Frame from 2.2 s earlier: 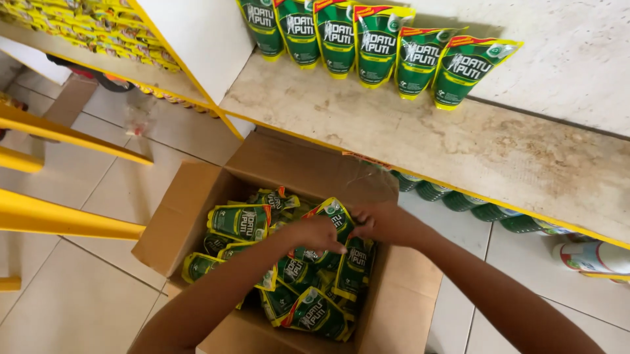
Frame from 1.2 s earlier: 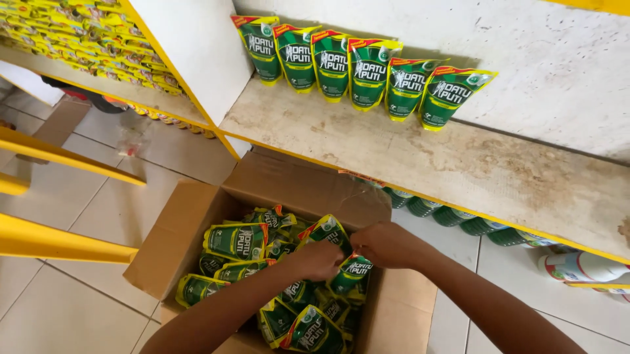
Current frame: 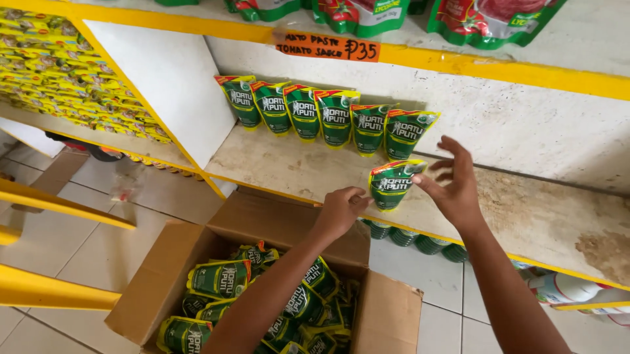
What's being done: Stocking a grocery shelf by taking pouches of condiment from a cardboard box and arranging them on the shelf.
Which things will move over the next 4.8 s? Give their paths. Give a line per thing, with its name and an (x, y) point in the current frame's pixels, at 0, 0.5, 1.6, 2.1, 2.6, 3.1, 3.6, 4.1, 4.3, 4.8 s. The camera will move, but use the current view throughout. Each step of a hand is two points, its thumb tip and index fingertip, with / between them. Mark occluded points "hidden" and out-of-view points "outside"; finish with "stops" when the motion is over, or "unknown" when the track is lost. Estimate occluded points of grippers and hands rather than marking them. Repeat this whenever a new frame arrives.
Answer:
green Datu Puti pouch: (392, 185) (384, 171) (430, 129) (430, 128) (429, 130) (427, 138) stops
green Datu Puti pouch: (318, 276) (318, 276) (318, 276) (318, 276) (318, 276) (318, 276) (304, 270) (307, 271) (305, 270) (337, 235)
left hand: (371, 201)/(364, 193) (373, 191)/(370, 185) (416, 154)/(405, 140) (419, 157)/(410, 143) (415, 167)/(399, 148) (327, 229)/(319, 221) (283, 269)/(287, 252) (286, 263)/(287, 263) (287, 259)/(289, 262) (327, 213)/(325, 213)
right hand: (412, 179)/(444, 140) (381, 192)/(394, 173) (421, 146)/(440, 137) (422, 147)/(444, 132) (421, 152)/(452, 130) (370, 199)/(381, 186) (314, 285)/(309, 266) (316, 281)/(317, 265) (313, 279)/(315, 263) (355, 248)/(353, 238)

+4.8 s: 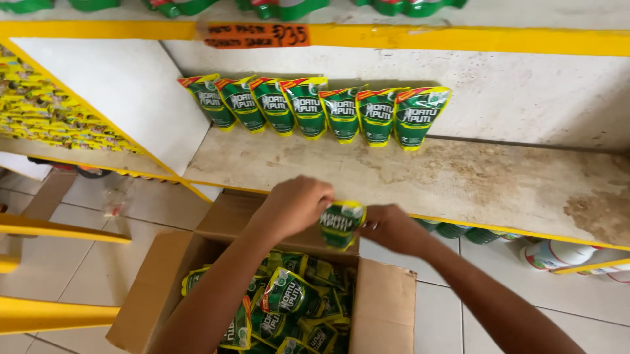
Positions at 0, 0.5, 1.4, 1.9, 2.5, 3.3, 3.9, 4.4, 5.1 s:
green Datu Puti pouch: (416, 117) (416, 117) (416, 117) (416, 117) (423, 112) (434, 111) (422, 109) stops
green Datu Puti pouch: (341, 223) (457, 135) (457, 110) (458, 109) (454, 110) (453, 110) (462, 112) stops
left hand: (327, 202)/(325, 203) (449, 121)/(445, 124) (455, 85)/(452, 90) (443, 91)/(439, 92) (415, 93)/(411, 85) (432, 87)/(430, 78) (450, 95)/(449, 94) (439, 124)/(436, 101) (282, 282)/(265, 271)
right hand: (359, 235)/(357, 225) (476, 134)/(472, 135) (472, 111)/(471, 111) (445, 142)/(472, 119) (439, 140)/(470, 116) (438, 140)/(467, 117) (433, 143)/(479, 117) (433, 148)/(487, 121) (313, 292)/(310, 258)

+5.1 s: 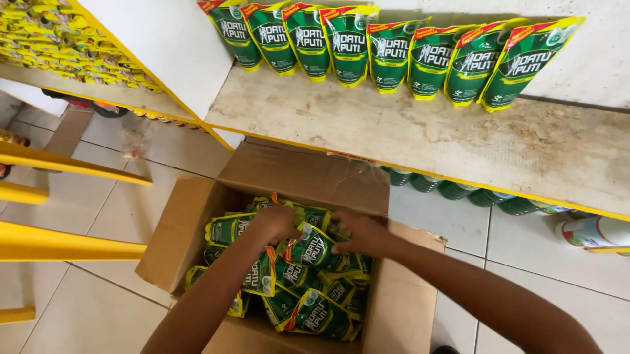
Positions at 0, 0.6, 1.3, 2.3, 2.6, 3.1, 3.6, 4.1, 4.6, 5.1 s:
green Datu Puti pouch: (314, 248) (316, 246) (337, 198) (569, 60) (572, 53) (567, 44) (574, 43) (576, 67) stops
left hand: (302, 238)/(285, 226) (294, 260)/(282, 261) (329, 197)/(315, 200) (584, 36)/(563, 44) (583, 27)/(565, 38) (567, 18)/(555, 21) (554, 23)/(557, 11) (447, 128)/(441, 117) (295, 225)/(281, 217) (273, 249)/(268, 235)
right hand: (334, 250)/(333, 216) (334, 272)/(332, 241) (339, 235)/(343, 195) (535, 101)/(598, 65) (536, 90)/(602, 55) (530, 86)/(600, 47) (528, 89)/(596, 54) (462, 153)/(505, 114) (334, 244)/(332, 209) (322, 261)/(315, 225)

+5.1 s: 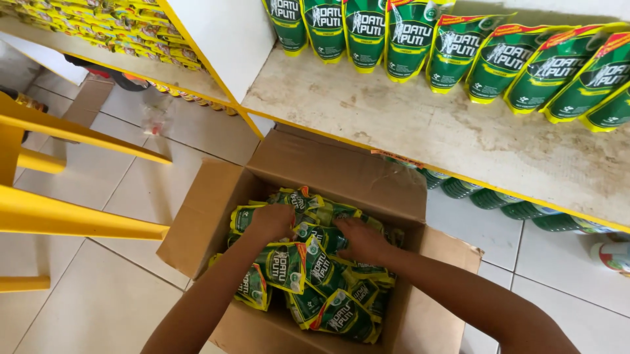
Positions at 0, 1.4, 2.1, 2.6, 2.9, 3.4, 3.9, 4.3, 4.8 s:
green Datu Puti pouch: (319, 239) (381, 192) outside outside outside outside outside outside outside
left hand: (291, 240)/(287, 225) (406, 184)/(397, 176) outside outside outside outside outside outside (342, 64)/(332, 61)
right hand: (340, 256)/(335, 220) (376, 225)/(395, 185) (600, 139)/outside outside outside outside outside outside (567, 148)/(583, 127)

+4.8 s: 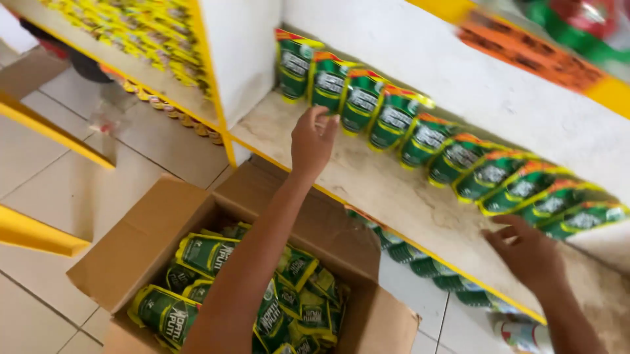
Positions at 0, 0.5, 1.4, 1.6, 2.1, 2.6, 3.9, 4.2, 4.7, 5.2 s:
green Datu Puti pouch: (294, 66) (294, 66) (285, 87) (282, 89) (263, 82) stops
green Datu Puti pouch: (329, 85) (329, 85) (329, 85) (329, 85) (337, 110) (321, 99) (288, 91) stops
green Datu Puti pouch: (361, 101) (361, 101) (361, 101) (361, 101) (361, 101) (361, 101) (358, 125) (351, 118) (345, 111) (325, 104)
green Datu Puti pouch: (395, 119) (395, 119) (395, 119) (395, 119) (395, 119) (395, 119) (395, 119) (395, 119) (395, 119) (391, 142)
left hand: (337, 119)/(327, 113) (326, 130)/(316, 119) (318, 123)/(309, 113) (320, 124)/(311, 112) (346, 137)/(343, 127) (343, 132)/(330, 117) (369, 156)/(357, 133) (370, 147)/(351, 126) (364, 145)/(344, 121) (383, 161)/(378, 143)
right hand: (485, 236)/(496, 223) (330, 95)/(332, 80) (319, 66)/(316, 62) (320, 67)/(317, 62) (346, 86)/(348, 73) (346, 75)/(344, 73) (375, 103)/(377, 101) (373, 97)/(375, 94) (374, 86)/(379, 81) (395, 126)/(412, 113)

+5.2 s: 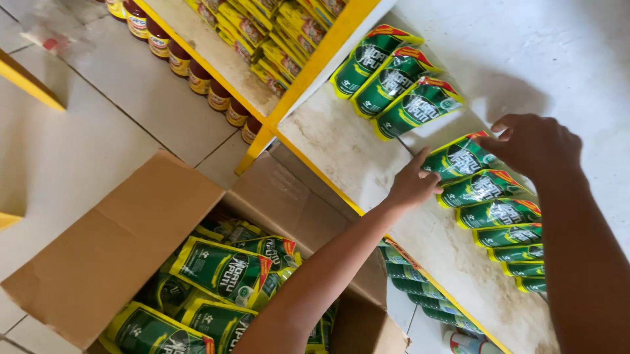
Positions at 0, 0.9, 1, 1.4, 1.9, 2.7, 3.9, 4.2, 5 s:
green Datu Puti pouch: (459, 158) (443, 132) (445, 131) (444, 122) stops
green Datu Puti pouch: (478, 189) (478, 189) (478, 189) (478, 189) (511, 164) (501, 152) (506, 158) stops
green Datu Puti pouch: (496, 213) (496, 213) (496, 213) (496, 213) (496, 213) (496, 213) (504, 180) (490, 174) (448, 156)
green Datu Puti pouch: (508, 235) (508, 235) (508, 235) (508, 235) (508, 235) (508, 235) (508, 235) (508, 235) (595, 225)
left hand: (436, 175)/(427, 148) (429, 164)/(410, 130) (431, 164)/(411, 130) (424, 165)/(417, 157) (450, 185)/(440, 157) (451, 177)/(431, 150) (467, 195)/(459, 169) (464, 190)/(457, 163) (473, 214)/(468, 193)
right hand: (478, 146)/(496, 134) (478, 115)/(471, 113) (478, 113)/(472, 112) (498, 146)/(507, 127) (502, 156)/(498, 156) (493, 140)/(491, 139) (523, 172)/(523, 169) (517, 166)/(516, 163) (537, 204)/(538, 189)

